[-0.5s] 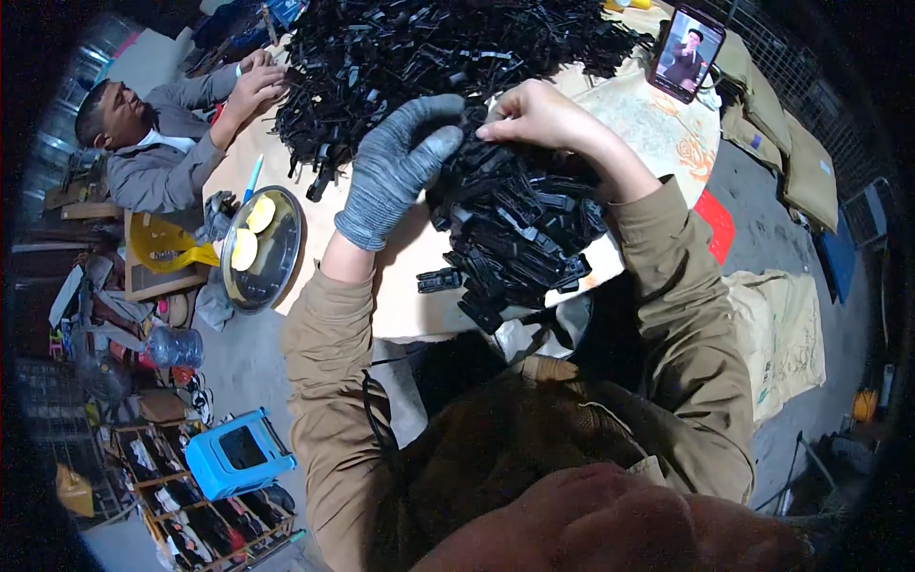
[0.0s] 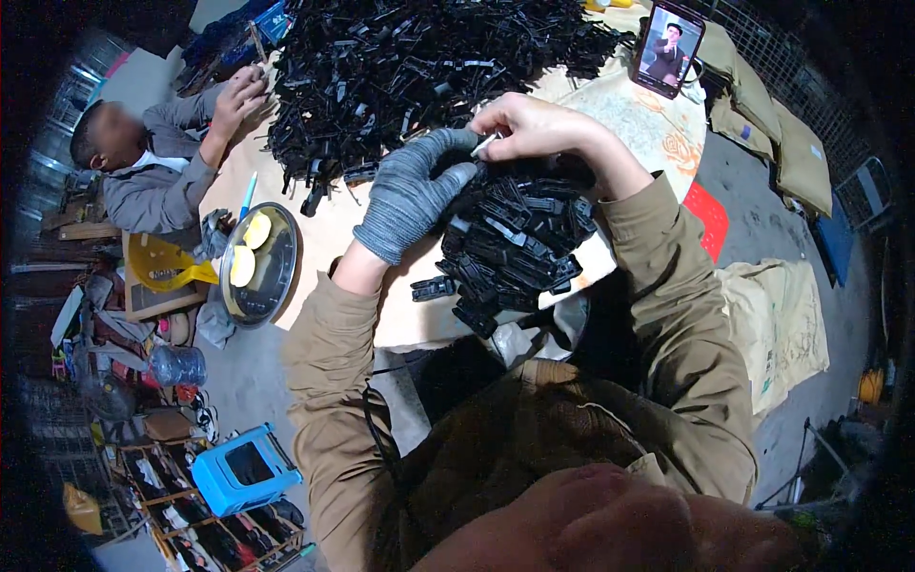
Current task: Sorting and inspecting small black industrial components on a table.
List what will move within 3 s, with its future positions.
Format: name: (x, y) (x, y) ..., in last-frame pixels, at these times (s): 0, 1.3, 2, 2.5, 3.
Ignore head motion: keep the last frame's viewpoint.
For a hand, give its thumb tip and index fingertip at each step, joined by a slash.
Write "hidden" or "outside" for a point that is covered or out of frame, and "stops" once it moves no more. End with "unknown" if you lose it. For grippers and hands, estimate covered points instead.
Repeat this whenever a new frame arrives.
small black plastic component: (473, 144) (434, 111) (434, 139) (431, 144) (437, 124)
thin silver metal pin: (485, 143) (459, 108) (448, 144) (462, 129) (477, 114)
left hand: (469, 172)/(473, 144) (450, 129)/(422, 92) (469, 156)/(444, 123) (464, 150)/(447, 128) (463, 148)/(429, 87)
right hand: (490, 158)/(471, 147) (466, 112)/(457, 118) (458, 140)/(463, 145) (453, 138)/(465, 154) (454, 142)/(455, 125)

